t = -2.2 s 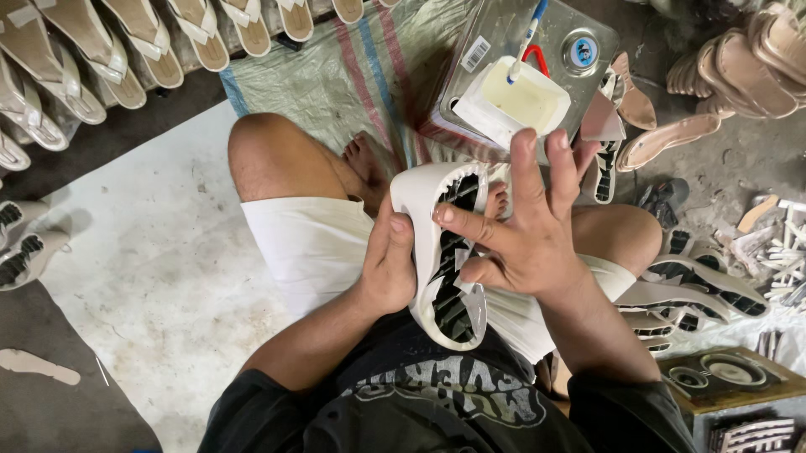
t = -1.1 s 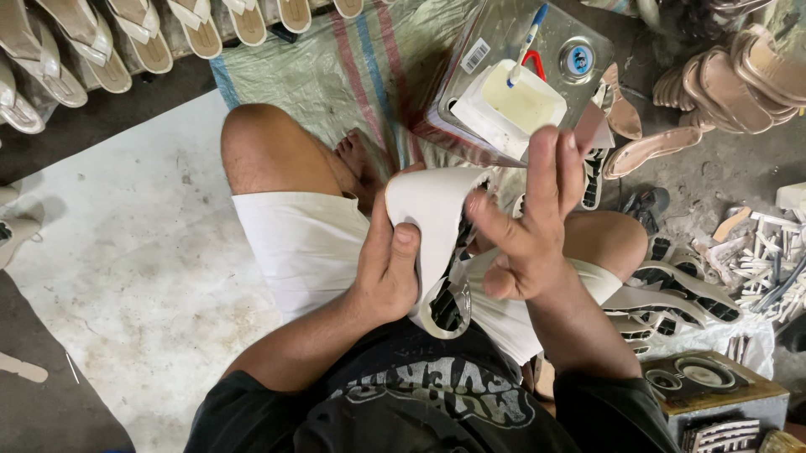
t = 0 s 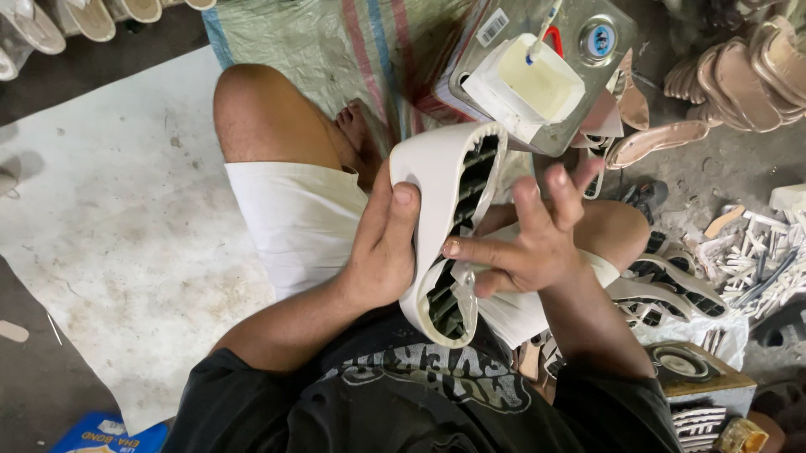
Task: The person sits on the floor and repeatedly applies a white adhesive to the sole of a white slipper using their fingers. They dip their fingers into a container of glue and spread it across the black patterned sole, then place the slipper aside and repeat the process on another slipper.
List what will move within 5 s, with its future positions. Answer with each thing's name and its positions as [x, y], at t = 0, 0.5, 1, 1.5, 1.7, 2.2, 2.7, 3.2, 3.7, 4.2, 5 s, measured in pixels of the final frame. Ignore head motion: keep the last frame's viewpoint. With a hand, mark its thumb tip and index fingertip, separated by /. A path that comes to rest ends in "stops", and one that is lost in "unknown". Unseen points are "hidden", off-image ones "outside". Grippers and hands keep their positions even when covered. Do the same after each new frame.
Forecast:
white wedge slipper sole with black ribbed underside: [447, 233] [413, 219] [445, 226] [458, 226] [460, 223] [459, 220] [412, 204] [413, 199] [415, 198] [413, 192] [452, 195]
left hand: [402, 190]/[430, 158] [389, 182]/[435, 205] [419, 197]/[426, 161] [431, 211]/[431, 162] [433, 208]/[429, 156] [430, 215]/[418, 159] [382, 190]/[448, 198] [391, 181]/[465, 194] [379, 178]/[442, 172] [370, 183]/[428, 183] [405, 195]/[419, 154]
right hand: [476, 299]/[443, 236] [547, 111]/[535, 102] [520, 242]/[480, 189] [475, 286]/[450, 222] [472, 296]/[445, 234] [465, 307]/[442, 232] [678, 304]/[635, 218] [608, 275]/[597, 201] [509, 304]/[559, 228] [561, 122]/[551, 107] [480, 282]/[437, 228]

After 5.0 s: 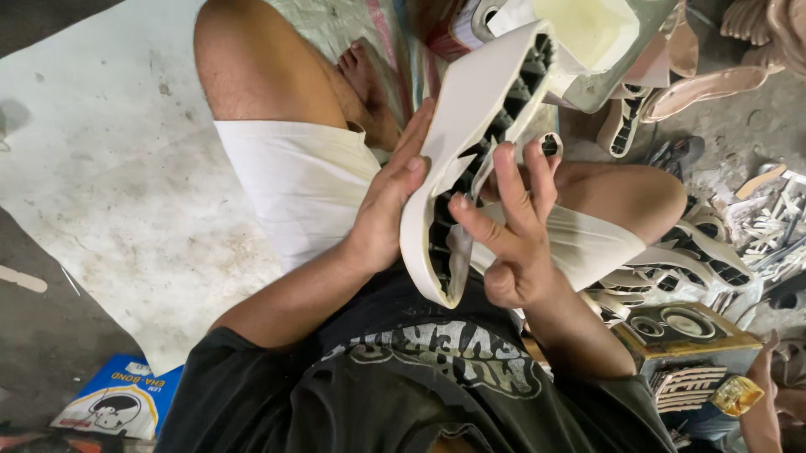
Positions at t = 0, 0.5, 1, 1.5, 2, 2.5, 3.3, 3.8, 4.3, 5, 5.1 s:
white wedge slipper sole with black ribbed underside: [470, 161] [480, 169] [483, 160] [414, 143] [452, 151] [471, 154] [469, 151] [478, 154] [461, 214] [399, 132] [377, 127]
left hand: [416, 160]/[433, 108] [429, 175]/[445, 115] [425, 167]/[444, 108] [357, 135]/[416, 140] [398, 141]/[437, 113] [413, 140]/[457, 114] [411, 137]/[464, 116] [405, 131]/[454, 153] [371, 101]/[472, 116] [313, 126]/[373, 74] [311, 101]/[397, 82]
right hand: [499, 265]/[451, 200] [470, 283]/[442, 196] [478, 327]/[428, 254] [589, 54]/[575, 49] [510, 249]/[462, 188] [455, 323]/[410, 242] [459, 327]/[408, 257] [498, 327]/[448, 265] [544, 222]/[736, 152] [428, 243]/[611, 218] [489, 306]/[639, 211]

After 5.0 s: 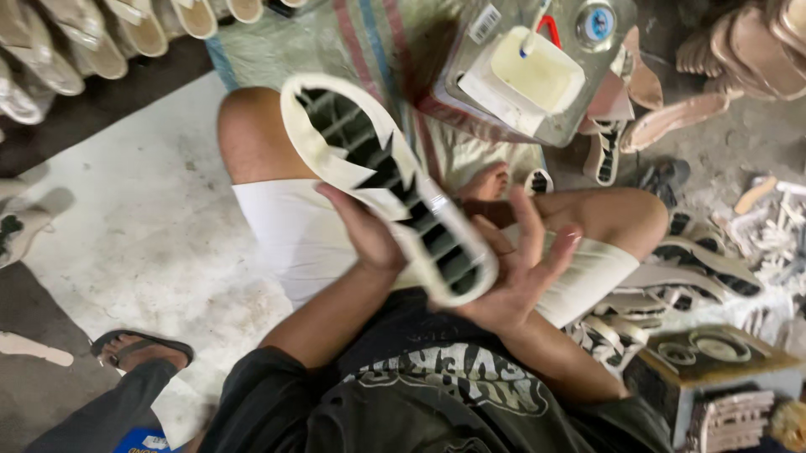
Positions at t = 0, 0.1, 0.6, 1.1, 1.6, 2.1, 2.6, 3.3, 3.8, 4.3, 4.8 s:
white wedge slipper sole with black ribbed underside: [388, 186] [372, 185] [410, 239] [426, 252] [429, 248] [408, 204] [388, 173] [356, 164] [376, 164] [348, 142] [404, 113]
left hand: [319, 191]/[365, 144] [316, 172]/[385, 147] [371, 192]/[427, 194] [383, 203]/[439, 203] [380, 204]/[432, 210] [358, 183]/[409, 179] [348, 178]/[394, 164] [324, 177]/[356, 145] [338, 184]/[372, 152] [326, 178]/[363, 139] [421, 181]/[380, 129]
right hand: [425, 276]/[566, 233] [479, 324]/[585, 224] [557, 107]/[550, 104] [468, 243]/[436, 187] [455, 267]/[437, 171] [486, 238]/[443, 205] [558, 104]/[552, 90] [425, 319]/[399, 232] [451, 313]/[410, 230] [432, 262]/[550, 176] [451, 225]/[585, 175]

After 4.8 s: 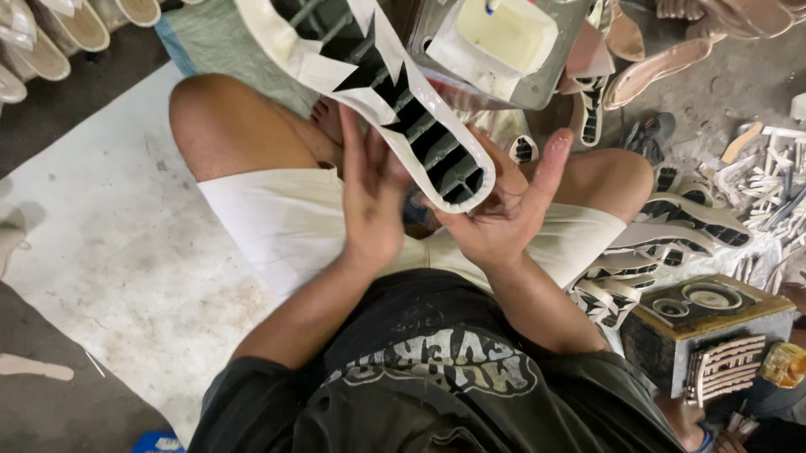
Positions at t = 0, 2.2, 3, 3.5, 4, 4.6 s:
right hand: [431, 204]/[568, 147] [284, 154]/[278, 132] [283, 148]/[276, 131] [294, 149]/[290, 128] [470, 112]/[486, 46] outside

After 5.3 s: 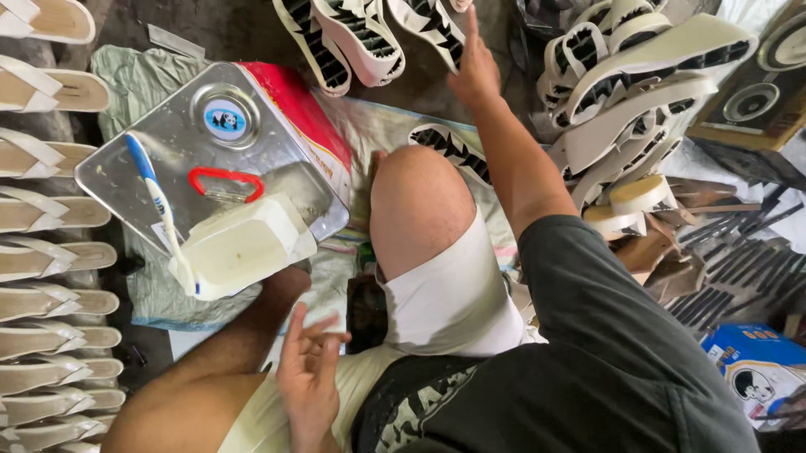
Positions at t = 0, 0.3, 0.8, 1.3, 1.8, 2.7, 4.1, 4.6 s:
white wedge slipper sole with black ribbed underside: [428, 25] [446, 61] [271, 405] [228, 397] [103, 382] [290, 343] [274, 361] [278, 356]
left hand: [333, 344]/[305, 315] [332, 335]/[305, 311] [210, 352]/[158, 308] [193, 372]/[130, 375] [157, 349]/[128, 331] [315, 319]/[266, 289] [229, 341]/[277, 293] [247, 339]/[296, 301]
right hand: [449, 74]/outside [466, 132]/[525, 55] [358, 397]/[364, 301] [157, 396]/[106, 289] [212, 302]/[209, 221] [307, 282]/[240, 236] [300, 220]/[268, 165] [236, 150]/[234, 134]

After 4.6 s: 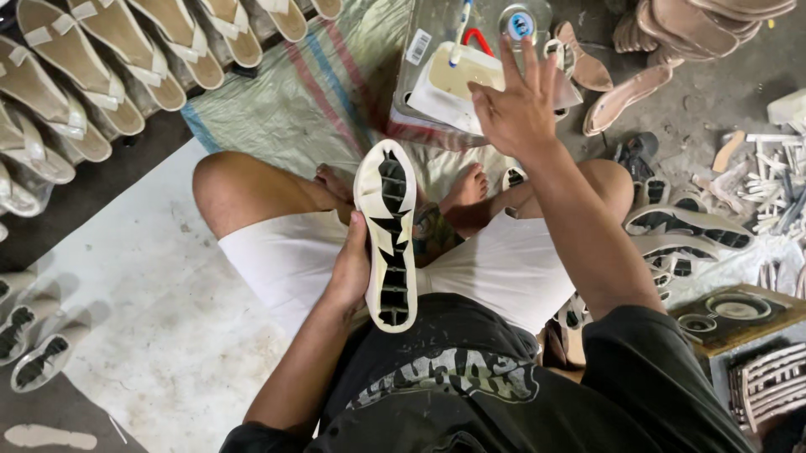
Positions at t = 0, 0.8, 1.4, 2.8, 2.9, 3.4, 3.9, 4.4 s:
white wedge slipper sole with black ribbed underside: [389, 235] [411, 265] [412, 266] [414, 266] [412, 266] [405, 265] [386, 242] [379, 222]
left hand: [354, 211]/[403, 218] [383, 238]/[403, 203] [384, 241]/[404, 206] [384, 246]/[397, 209] [381, 245]/[396, 210] [372, 244]/[392, 212] [362, 233]/[372, 206] [351, 224]/[362, 194]
right hand: [477, 94]/[470, 89] [439, 248]/[411, 194] [432, 257]/[405, 211] [438, 277]/[404, 208] [442, 250]/[424, 180] [446, 266]/[410, 203] [468, 181]/[440, 175] [490, 113]/[490, 108]

